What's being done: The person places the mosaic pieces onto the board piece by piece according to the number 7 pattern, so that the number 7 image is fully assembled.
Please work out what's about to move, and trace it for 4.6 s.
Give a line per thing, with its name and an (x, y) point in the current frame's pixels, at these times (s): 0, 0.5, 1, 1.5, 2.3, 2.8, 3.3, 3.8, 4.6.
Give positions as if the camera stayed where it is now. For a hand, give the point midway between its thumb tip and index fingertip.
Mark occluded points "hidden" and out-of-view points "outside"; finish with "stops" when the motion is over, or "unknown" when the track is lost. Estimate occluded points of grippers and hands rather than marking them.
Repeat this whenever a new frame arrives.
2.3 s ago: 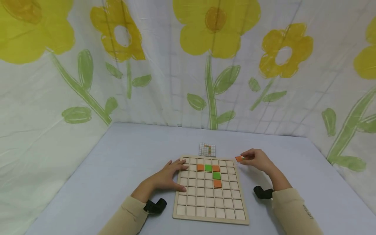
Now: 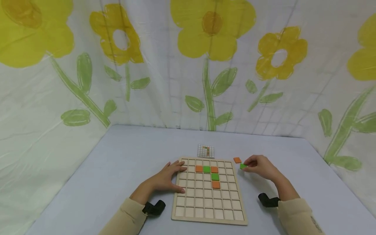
green square mosaic tile: (243, 166) (236, 174) (229, 181) (220, 189) (216, 193) stops
right hand: (241, 168) (234, 176) (226, 183) (217, 190) (213, 195) (214, 194) (213, 194) (214, 191) (232, 159)

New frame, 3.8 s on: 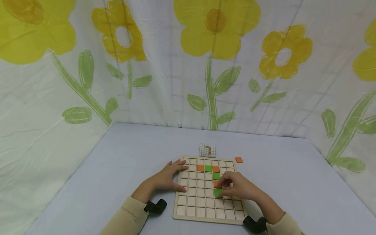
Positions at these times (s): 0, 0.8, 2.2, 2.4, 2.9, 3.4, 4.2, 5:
orange square mosaic tile: (239, 159) (239, 159) (238, 159) (239, 159) (241, 159) (234, 166) (226, 189) (219, 202)
right hand: (216, 191) (234, 158) (237, 160) (237, 160) (239, 160) (231, 167) (222, 190) (216, 204)

